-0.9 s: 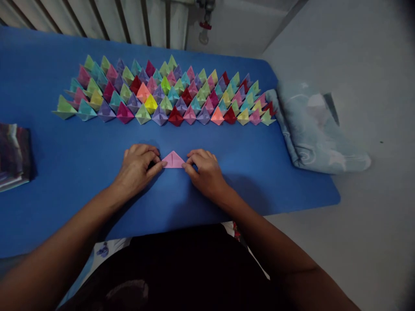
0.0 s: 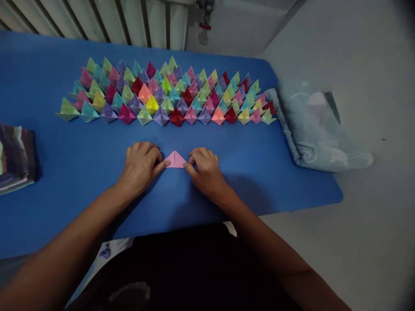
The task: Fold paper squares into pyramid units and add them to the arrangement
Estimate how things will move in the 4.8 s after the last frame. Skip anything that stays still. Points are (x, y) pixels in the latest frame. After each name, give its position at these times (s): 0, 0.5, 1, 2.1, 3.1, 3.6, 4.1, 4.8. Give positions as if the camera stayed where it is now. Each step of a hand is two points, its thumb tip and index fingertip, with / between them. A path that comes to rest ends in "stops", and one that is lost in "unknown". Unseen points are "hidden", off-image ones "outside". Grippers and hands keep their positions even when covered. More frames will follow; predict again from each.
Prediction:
pink origami paper: (175, 161) (177, 161) (171, 160) (175, 161) (179, 162) (179, 159) (182, 153) (181, 155)
left hand: (168, 160)/(160, 162) (166, 169)/(174, 164) (161, 176)/(176, 167) (167, 175)/(174, 171) (172, 164)/(172, 161) (173, 161)/(174, 160) (176, 156)/(176, 158) (173, 155)/(177, 152)
right hand: (188, 161)/(188, 166) (189, 163)/(189, 166) (174, 174)/(169, 159) (189, 182)/(183, 166) (204, 170)/(198, 166) (204, 170)/(198, 165) (188, 166)/(190, 156) (181, 159)/(179, 153)

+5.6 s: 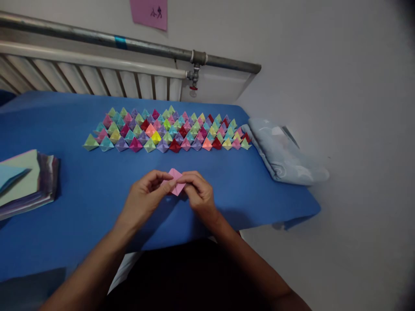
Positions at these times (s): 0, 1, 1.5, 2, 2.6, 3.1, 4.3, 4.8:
pink origami paper: (177, 181) (180, 185) (177, 192) (175, 199) (172, 205) stops
left hand: (174, 183)/(172, 179) (179, 197)/(172, 207) (179, 204)/(172, 211) (177, 198)/(170, 204) (168, 200)/(168, 196) (166, 208)/(169, 207) (166, 209)/(167, 207) (166, 202)/(163, 205)
right hand: (186, 184)/(177, 185) (184, 174)/(183, 182) (180, 180)/(181, 187) (174, 187)/(175, 192) (172, 199)/(171, 196) (180, 212)/(168, 209) (178, 207)/(175, 208) (179, 200)/(179, 206)

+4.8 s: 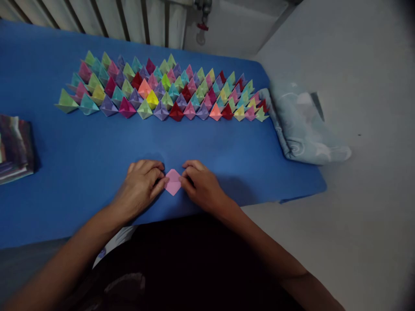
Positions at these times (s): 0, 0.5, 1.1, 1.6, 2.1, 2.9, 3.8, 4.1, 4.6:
pink origami paper: (172, 182) (173, 182) (173, 182) (175, 171) (176, 172) (171, 179) (170, 176) stops
left hand: (167, 178)/(163, 180) (167, 177)/(160, 177) (166, 171)/(178, 173) (172, 175)/(164, 172) (177, 179)/(177, 170) (167, 185)/(172, 181) (164, 175)/(160, 180) (165, 175)/(160, 178) (164, 180)/(172, 176)
right hand: (182, 176)/(181, 182) (182, 176)/(182, 180) (187, 177)/(188, 177) (186, 178)/(187, 172) (179, 176)/(184, 185) (180, 185)/(171, 179) (176, 176)/(180, 180) stops

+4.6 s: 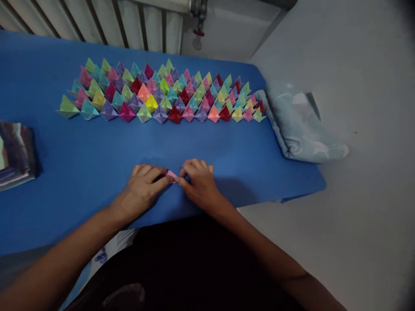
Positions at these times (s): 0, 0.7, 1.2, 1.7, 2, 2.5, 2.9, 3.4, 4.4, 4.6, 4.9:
pink origami paper: (172, 177) (175, 180) (175, 179) (167, 170) (177, 168) (182, 175) (181, 178) (185, 180) (180, 183) (179, 179) (178, 179)
left hand: (165, 182)/(172, 178) (172, 178)/(174, 180) (171, 179)/(173, 179) (166, 168)/(170, 168) (175, 169)/(180, 162) (182, 176)/(178, 169) (185, 183)/(176, 167) (187, 188)/(178, 197) (180, 182)/(172, 191) (176, 180)/(170, 190) (175, 177)/(164, 184)
right hand: (177, 176)/(181, 179) (188, 177)/(188, 173) (188, 178)/(187, 174) (186, 173)/(186, 172) (179, 171)/(180, 168) (190, 174)/(179, 172) (188, 171)/(185, 171) (186, 171)/(189, 177) (181, 180)/(181, 173) (181, 177)/(180, 174) (181, 175)/(179, 176)

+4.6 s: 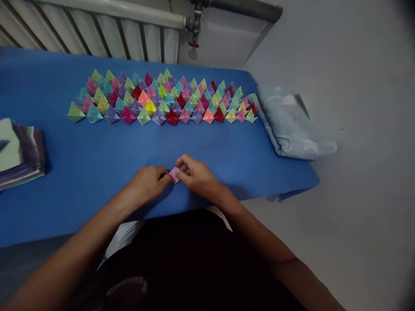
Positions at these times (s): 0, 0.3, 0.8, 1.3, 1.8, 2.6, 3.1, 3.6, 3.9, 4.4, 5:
pink origami paper: (175, 175) (175, 175) (176, 174) (175, 174) (176, 174) (176, 175) (176, 175) (177, 174) (177, 174) (175, 176) (170, 182)
left hand: (173, 175)/(167, 185) (172, 174)/(162, 180) (171, 179)/(176, 179) (172, 177)/(172, 177) (172, 175)/(172, 177) (172, 170)/(166, 176) (175, 168)/(172, 170) (165, 178)/(177, 169) (161, 181)/(174, 172) (169, 179)/(174, 177) (167, 178)/(170, 178)
right hand: (178, 173)/(176, 170) (177, 171)/(175, 172) (182, 180)/(175, 180) (179, 179)/(175, 181) (178, 178)/(178, 180) (179, 169)/(181, 176) (180, 168)/(182, 175) (180, 171)/(183, 174) (181, 171)/(182, 173) (184, 171)/(183, 175) (187, 170)/(188, 171)

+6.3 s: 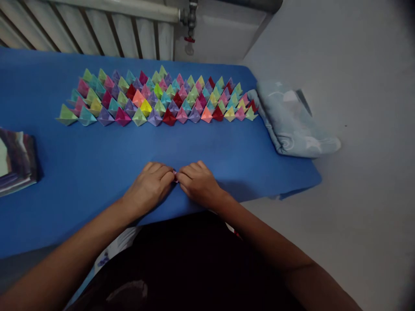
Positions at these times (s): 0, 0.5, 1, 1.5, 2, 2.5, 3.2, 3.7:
left hand: (173, 178)/(174, 181) (171, 182)/(172, 179) (170, 175)/(169, 179) (169, 174)/(171, 175) (170, 179)/(176, 173) (160, 189)/(174, 177) (158, 192)/(170, 180) (159, 178)/(167, 172)

